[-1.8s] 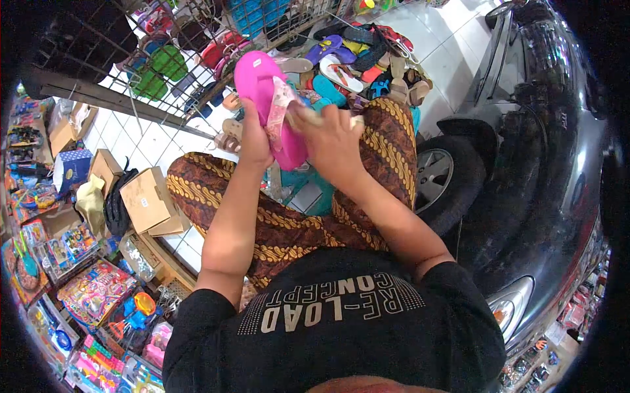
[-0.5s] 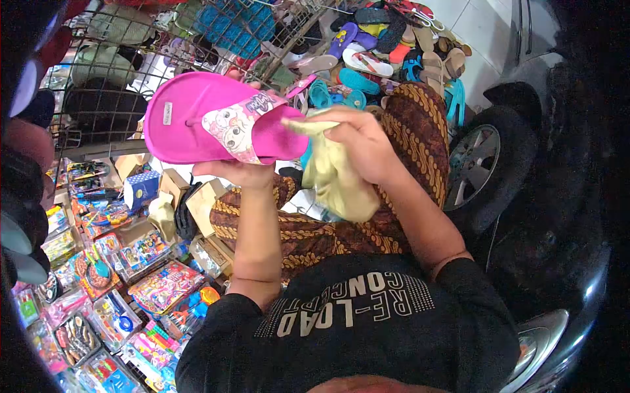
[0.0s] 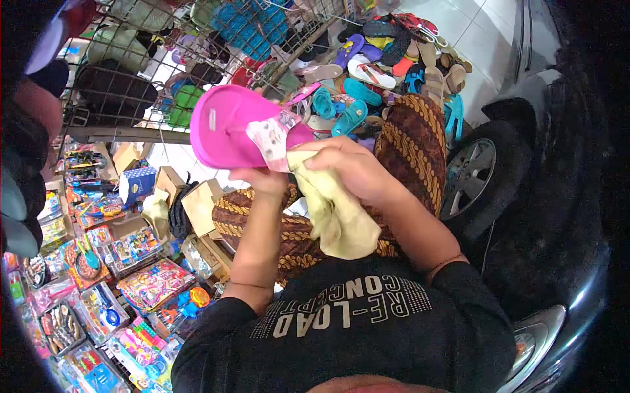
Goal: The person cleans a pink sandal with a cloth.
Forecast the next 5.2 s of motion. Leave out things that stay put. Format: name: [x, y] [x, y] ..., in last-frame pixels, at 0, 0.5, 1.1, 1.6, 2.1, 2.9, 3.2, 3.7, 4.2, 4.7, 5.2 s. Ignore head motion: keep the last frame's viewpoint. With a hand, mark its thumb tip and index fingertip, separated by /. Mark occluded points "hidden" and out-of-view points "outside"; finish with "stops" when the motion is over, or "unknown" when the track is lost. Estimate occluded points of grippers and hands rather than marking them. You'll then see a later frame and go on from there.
pink flip-flop sandal with cartoon strap: [251, 131] [228, 104] [244, 105] [251, 108] [282, 133] [292, 107] [285, 116] [287, 121] [281, 119] [301, 128] [285, 123]
pale yellow cloth: [333, 208] [287, 135] [299, 116] [339, 159] [288, 72] [304, 122] [348, 109] [332, 97] [361, 113] [351, 132] [345, 138]
left hand: [220, 181]/[239, 103] [177, 123]/[225, 67] [197, 113]/[241, 72] [203, 115]/[251, 77] [222, 131]/[278, 92] [280, 100]/[300, 89] [234, 101]/[293, 86] [232, 102]/[290, 82] [230, 138]/[288, 95] [253, 160]/[300, 98] [238, 151]/[290, 91]
right hand: [310, 162]/[288, 164] [304, 154]/[276, 126] [304, 135]/[283, 112] [317, 148]/[291, 128] [314, 103]/[275, 75] [310, 147]/[299, 133] [352, 101]/[315, 80] [350, 122]/[317, 103] [355, 82]/[340, 49] [345, 87]/[313, 63] [335, 95]/[315, 74]

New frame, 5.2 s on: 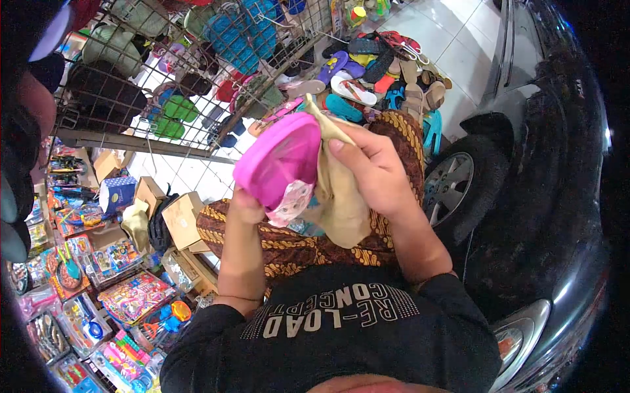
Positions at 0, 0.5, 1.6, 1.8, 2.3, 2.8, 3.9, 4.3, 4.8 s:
pink flip-flop sandal with cartoon strap: [281, 167] [303, 160] [315, 178] [307, 179] [307, 177] [310, 171] [321, 166] [305, 165] [310, 151]
pale yellow cloth: [338, 187] [350, 156] [353, 123] [323, 124] [338, 105] [344, 102] [371, 148] [369, 137] [352, 173]
left hand: [239, 200]/[284, 129] [282, 175]/[303, 128] [304, 172]/[314, 147] [300, 160]/[312, 141] [300, 162]/[309, 134] [305, 163]/[308, 128] [305, 178]/[322, 128] [276, 173]/[313, 139] [271, 129]/[298, 118]
right hand: [331, 145]/[313, 120] [343, 152]/[331, 105] [349, 133]/[338, 96] [335, 152]/[310, 127] [343, 129]/[323, 102] [344, 123]/[328, 95] [367, 116]/[351, 86] [355, 123]/[337, 96] [341, 122]/[327, 98]

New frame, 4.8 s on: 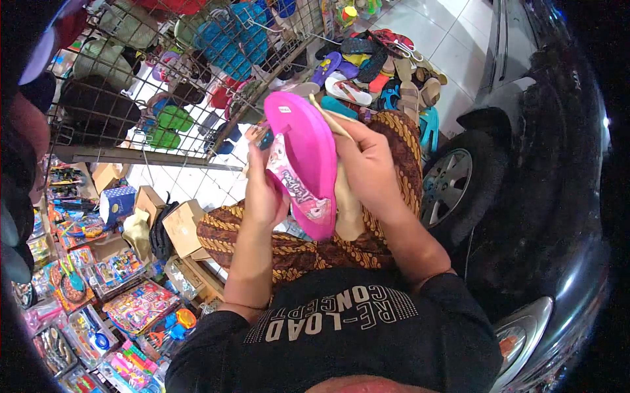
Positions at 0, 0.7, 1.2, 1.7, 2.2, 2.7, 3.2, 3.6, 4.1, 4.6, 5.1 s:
pink flip-flop sandal with cartoon strap: [303, 165] [284, 152] [259, 157] [267, 156] [263, 121] [275, 104] [275, 99] [250, 95] [253, 93] [249, 83] [274, 95]
pale yellow cloth: [345, 187] [320, 137] [277, 142] [278, 141] [325, 180] [331, 169] [315, 117] [298, 119] [333, 177] [353, 176] [346, 180]
left hand: [264, 145]/[291, 132] [278, 145]/[274, 129] [240, 132]/[254, 122] [249, 131]/[263, 125] [207, 117]/[234, 92] [235, 114]/[277, 98] [248, 124]/[284, 99] [229, 128]/[263, 98] [221, 111]/[267, 81] [237, 142]/[282, 107] [252, 149]/[273, 124]
right hand: [332, 137]/[318, 113] [320, 145]/[293, 103] [295, 161]/[255, 148] [298, 166]/[261, 151] [304, 148]/[303, 119] [319, 132]/[314, 108] [315, 140]/[298, 106] [305, 142]/[291, 113] [309, 127]/[290, 135] [337, 95]/[301, 97] [314, 116]/[286, 120]

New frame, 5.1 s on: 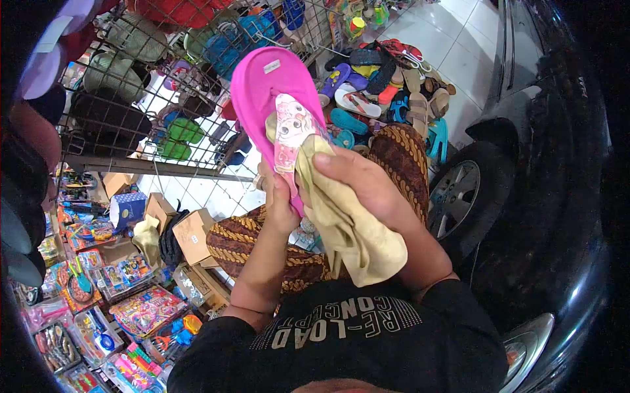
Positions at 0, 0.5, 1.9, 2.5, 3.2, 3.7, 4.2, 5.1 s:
pink flip-flop sandal with cartoon strap: [282, 120] [295, 120] [268, 126] [248, 112] [262, 107] [265, 123] [289, 143] [318, 154]
pale yellow cloth: [345, 216] [346, 212] [308, 135] [299, 176] [310, 183] [292, 189] [318, 150] [367, 126]
left hand: [260, 174]/[281, 148] [264, 166]/[298, 145] [247, 143]/[255, 116] [216, 135]/[264, 99] [225, 137]/[281, 101] [234, 143]/[289, 119] [322, 169]/[283, 113] [339, 203]/[293, 126]
right hand: [316, 155]/[290, 157] [313, 183]/[296, 181] [320, 159]/[303, 133] [309, 200]/[275, 181] [318, 203]/[287, 168] [304, 206]/[281, 183] [344, 174]/[307, 158] [363, 123]/[346, 89]

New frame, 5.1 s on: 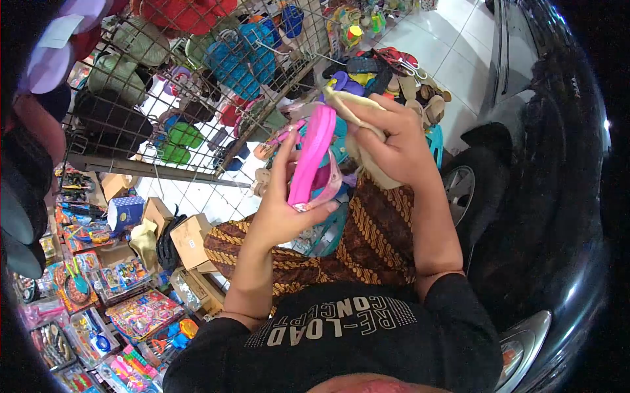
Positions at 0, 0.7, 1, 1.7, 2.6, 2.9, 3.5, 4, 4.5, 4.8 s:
pink flip-flop sandal with cartoon strap: [313, 159] [273, 151] [287, 137] [253, 112] [288, 114] [287, 109] [275, 111] [316, 150] [310, 144] [333, 145]
pale yellow cloth: [359, 133] [355, 166] [357, 172] [329, 146] [333, 158] [336, 140] [333, 149] [366, 105] [367, 127] [386, 105]
left hand: [333, 207]/[290, 133] [234, 151]/[291, 124] [260, 111]/[291, 106] [209, 98]/[250, 84] [250, 104]/[278, 91] [284, 114]/[293, 105] [276, 128]/[283, 114] [305, 178]/[305, 150] [304, 173]/[308, 148] [326, 174]/[315, 140]
right hand: [356, 130]/[340, 98] [350, 127]/[332, 118] [350, 141]/[334, 127] [329, 167]/[311, 141] [324, 162]/[328, 125] [326, 159]/[325, 127] [334, 171]/[318, 146] [361, 128]/[353, 94] [365, 143]/[355, 117] [383, 123]/[376, 91]

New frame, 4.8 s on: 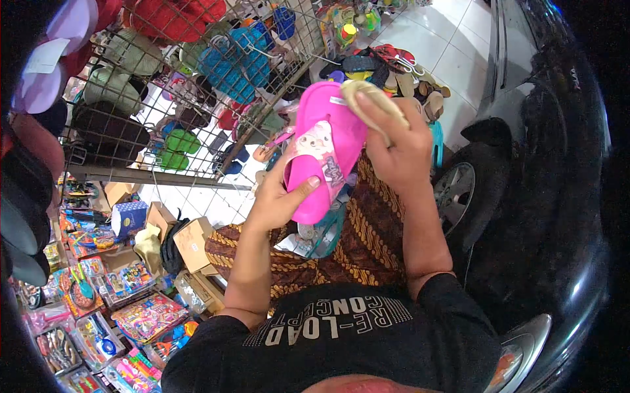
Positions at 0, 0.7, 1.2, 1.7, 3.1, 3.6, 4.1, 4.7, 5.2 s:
pink flip-flop sandal with cartoon strap: [323, 149] [301, 144] [311, 128] [301, 145] [298, 151] [254, 142] [338, 166] [325, 181] [335, 139]
pale yellow cloth: [372, 108] [342, 158] [360, 130] [316, 171] [346, 183] [304, 195] [379, 152] [366, 192] [346, 169]
left hand: [316, 179]/[305, 145] [298, 170]/[281, 137] [285, 148]/[302, 119] [294, 171]/[294, 129] [252, 172]/[291, 149] [219, 161]/[256, 129] [338, 176]/[336, 164] [319, 181]/[328, 185] [317, 137]/[321, 142]
right hand: [370, 127]/[360, 95] [336, 160]/[318, 138] [341, 102]/[315, 63] [312, 187]/[295, 158] [338, 137]/[326, 101] [293, 160]/[269, 137] [387, 126]/[378, 127] [335, 177]/[351, 184] [335, 142]/[340, 151]

